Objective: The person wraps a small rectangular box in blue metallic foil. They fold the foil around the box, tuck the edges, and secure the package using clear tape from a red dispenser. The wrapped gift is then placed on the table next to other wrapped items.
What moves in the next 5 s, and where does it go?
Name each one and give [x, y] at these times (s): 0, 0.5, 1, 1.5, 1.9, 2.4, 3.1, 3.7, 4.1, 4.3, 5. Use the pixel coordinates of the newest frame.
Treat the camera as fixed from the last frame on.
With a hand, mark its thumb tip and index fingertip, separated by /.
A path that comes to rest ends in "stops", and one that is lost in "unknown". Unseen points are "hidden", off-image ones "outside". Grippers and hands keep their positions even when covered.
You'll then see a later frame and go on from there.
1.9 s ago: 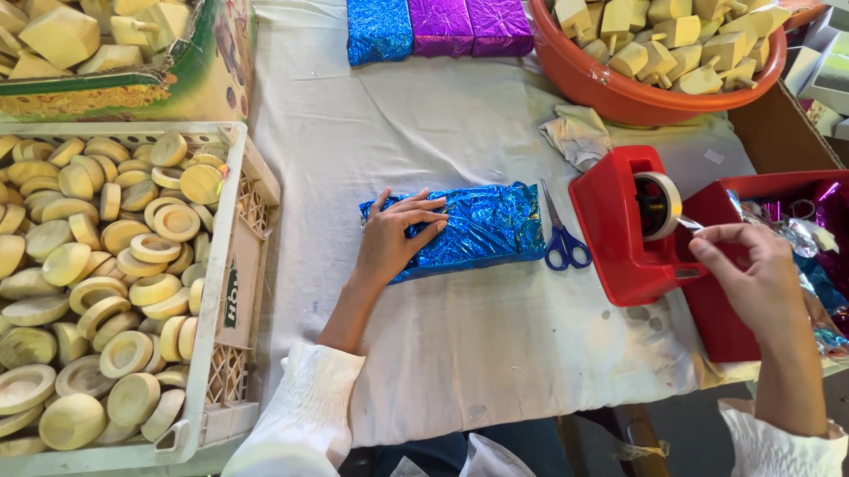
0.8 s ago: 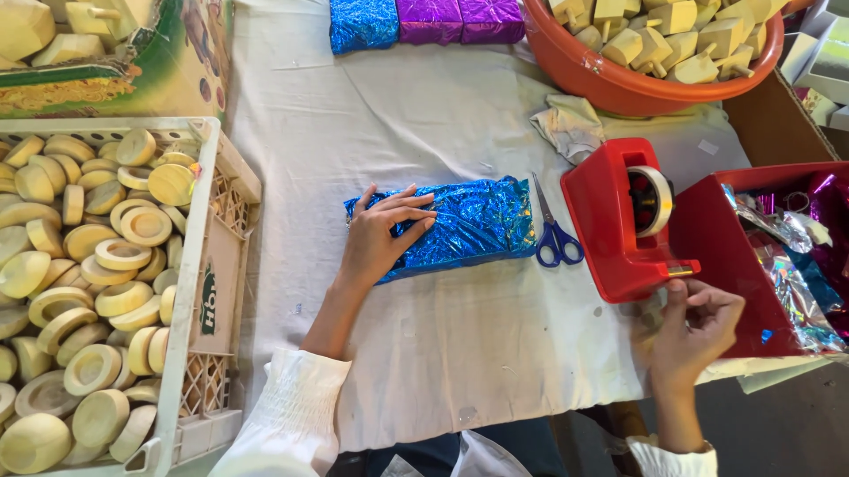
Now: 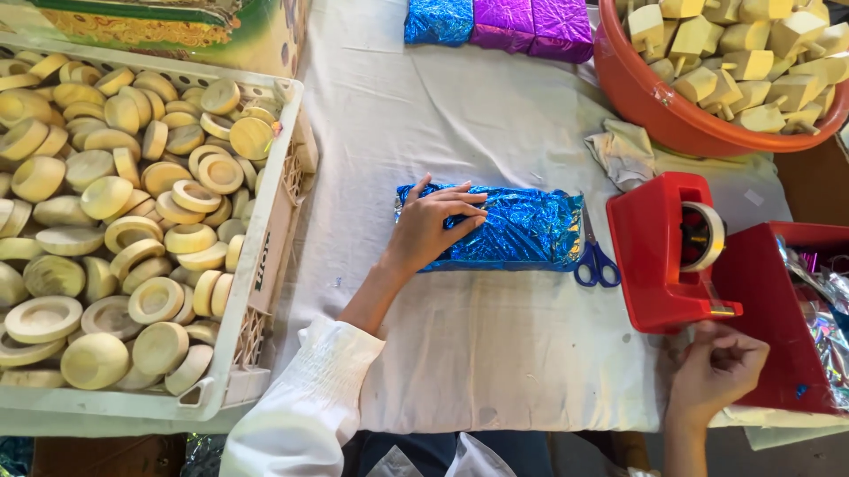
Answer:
box in blue metallic foil: [490, 228] [492, 229] [493, 231] [495, 232] [493, 233] [497, 231] [502, 231] [500, 231] [500, 229] [509, 231] [508, 239]
strip of clear tape: [710, 322] [644, 316] [481, 209] [470, 209] [472, 212] hidden hidden hidden hidden hidden hidden
left hand: [481, 222]/[482, 220] [484, 222]/[483, 219] [478, 222]/[479, 217] [477, 222]/[474, 215] [480, 223]/[476, 218] [485, 224]/[486, 222] [488, 225]/[491, 221] [489, 225]/[491, 221] [487, 222]/[490, 219] [495, 215]/[499, 195] [472, 199]/[474, 197]
right hand: [708, 326]/[722, 351] [640, 318]/[682, 318] [489, 239]/[490, 209] [487, 239]/[476, 206] [484, 241]/[479, 201] [516, 267]/[494, 246] [586, 294]/[596, 313] [620, 272]/[608, 296] [547, 266]/[554, 242] [526, 244]/[529, 196] [572, 325]/[563, 316]

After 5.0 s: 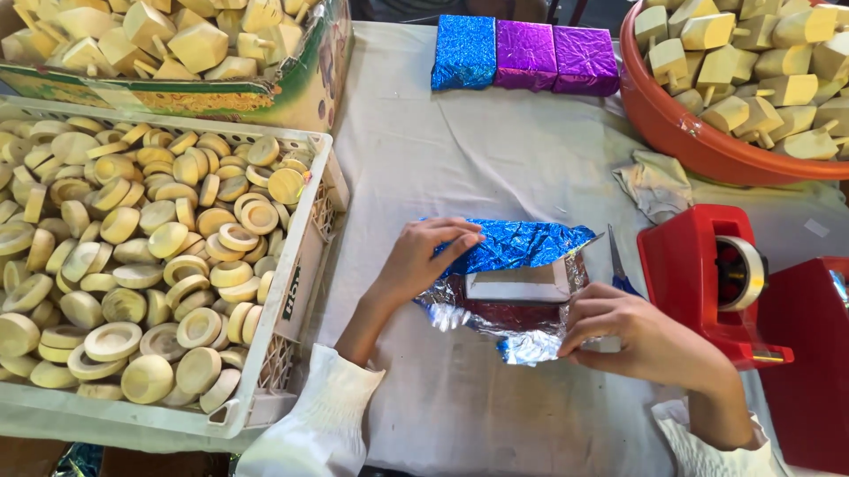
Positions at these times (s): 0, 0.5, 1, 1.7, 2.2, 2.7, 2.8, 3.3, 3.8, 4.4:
left hand: [472, 237]/[478, 234] [495, 280]/[498, 271] [486, 254]/[491, 274] [499, 268]/[492, 258] [493, 261]/[489, 254] [499, 255]/[484, 253] [504, 262]/[485, 254] [494, 257]/[485, 253] [492, 253]/[483, 251] [515, 280]/[497, 269]
right hand: [573, 364]/[563, 355] [572, 340]/[570, 329] [551, 266]/[553, 255] [548, 258]/[553, 247] [532, 267]/[539, 255] [527, 265]/[541, 254] [527, 264]/[540, 253] [539, 266]/[537, 261] [518, 283]/[505, 267] [519, 285]/[510, 266]

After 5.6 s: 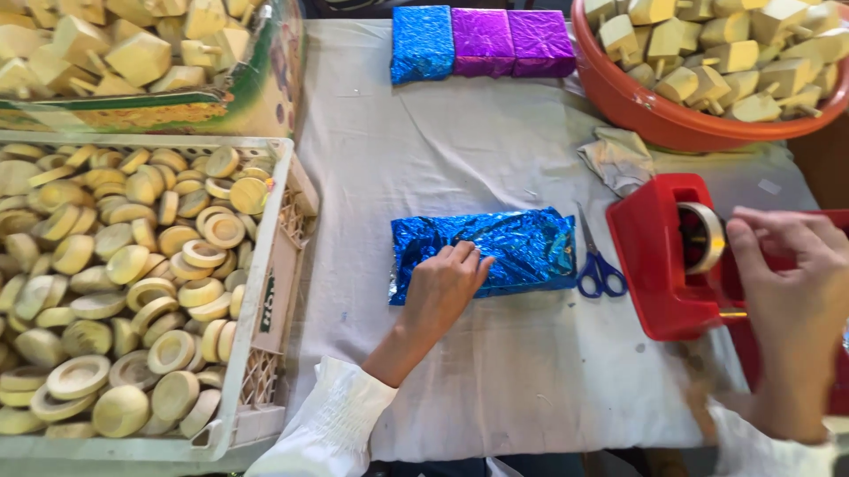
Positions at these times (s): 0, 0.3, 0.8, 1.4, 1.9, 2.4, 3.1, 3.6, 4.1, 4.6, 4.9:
strip of clear tape: hidden [718, 299] [729, 270] [722, 316] [719, 322] [723, 318] [711, 325] [579, 313] [491, 229] stops
right hand: [734, 231]/[741, 222] [723, 296]/[738, 304] [750, 283]/[742, 285] [731, 329]/[720, 331] [717, 326]/[709, 330] [720, 324]/[718, 326] [721, 337]/[718, 337] [582, 324]/[587, 306] [492, 234]/[495, 223] [488, 234]/[493, 219] [485, 230]/[513, 182]

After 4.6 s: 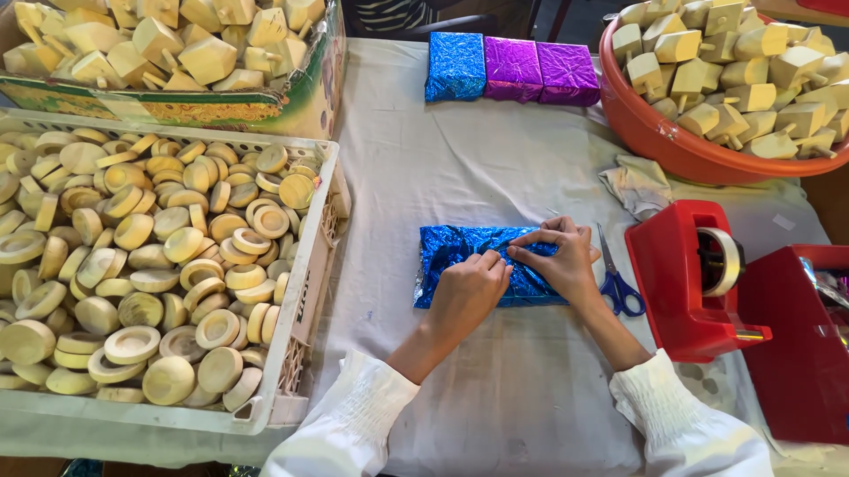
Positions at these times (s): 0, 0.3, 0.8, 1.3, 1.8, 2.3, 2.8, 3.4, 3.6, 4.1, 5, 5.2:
left hand: [511, 271]/[495, 274] [511, 271]/[496, 275] [512, 272]/[497, 274] [514, 272]/[499, 273] [500, 289]/[516, 244] [520, 291]/[512, 267] [519, 309]/[532, 262] [512, 330]/[499, 323] [511, 332]/[499, 330] [477, 253]/[462, 253] [494, 344]/[487, 314] [490, 341]/[484, 314]
right hand: [512, 253]/[518, 239] [511, 250]/[540, 205] [509, 238]/[521, 225] [521, 227]/[520, 212] [551, 245]/[549, 234] [544, 298]/[546, 262] [532, 318]/[539, 260] [554, 335]/[549, 321] [555, 328]/[547, 315] [552, 286]/[548, 271] [545, 345]/[528, 333] [547, 344]/[531, 332]

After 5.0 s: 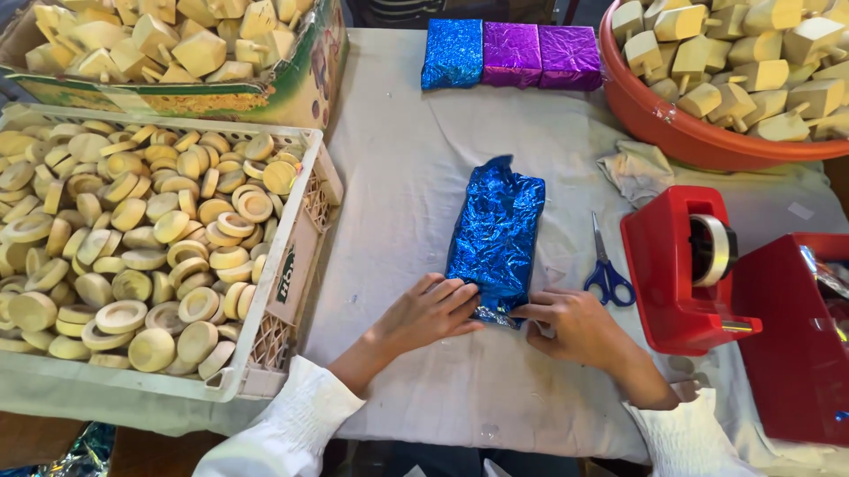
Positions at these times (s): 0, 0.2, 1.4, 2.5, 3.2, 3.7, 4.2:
left hand: [481, 327]/[475, 297] [479, 323]/[473, 297] [476, 313]/[467, 309] [440, 306]/[444, 301] [467, 310]/[460, 300] stops
right hand: [532, 329]/[516, 317] [535, 329]/[519, 317] [513, 320]/[515, 311] [506, 319]/[501, 305] [508, 316]/[504, 303] stops

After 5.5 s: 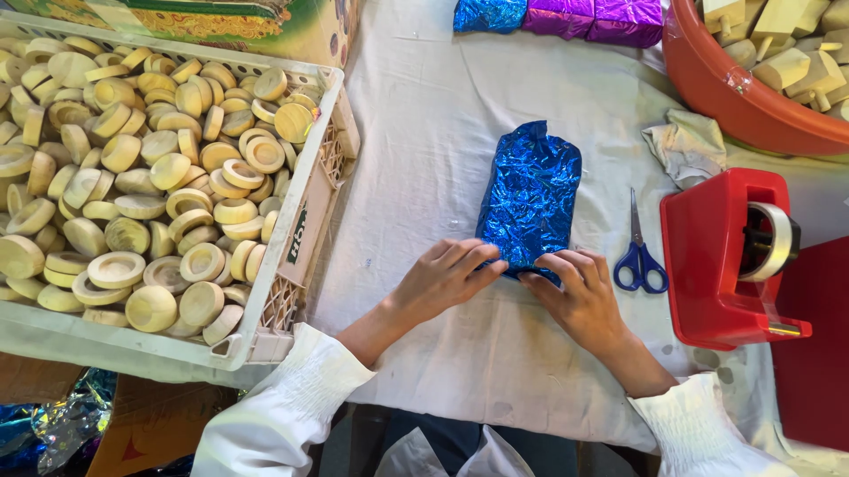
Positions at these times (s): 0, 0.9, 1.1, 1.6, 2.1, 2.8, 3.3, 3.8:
left hand: [488, 275]/[501, 263] [488, 266]/[505, 255] [491, 269]/[502, 256] [494, 276]/[499, 272] [502, 267]/[506, 259] [544, 218]/[552, 186] [547, 237]/[531, 220] [502, 263]/[507, 264]
right hand: [526, 287]/[526, 276] [540, 293]/[553, 280] [546, 290]/[548, 279] [544, 285]/[544, 279] [542, 282]/[535, 269] stops

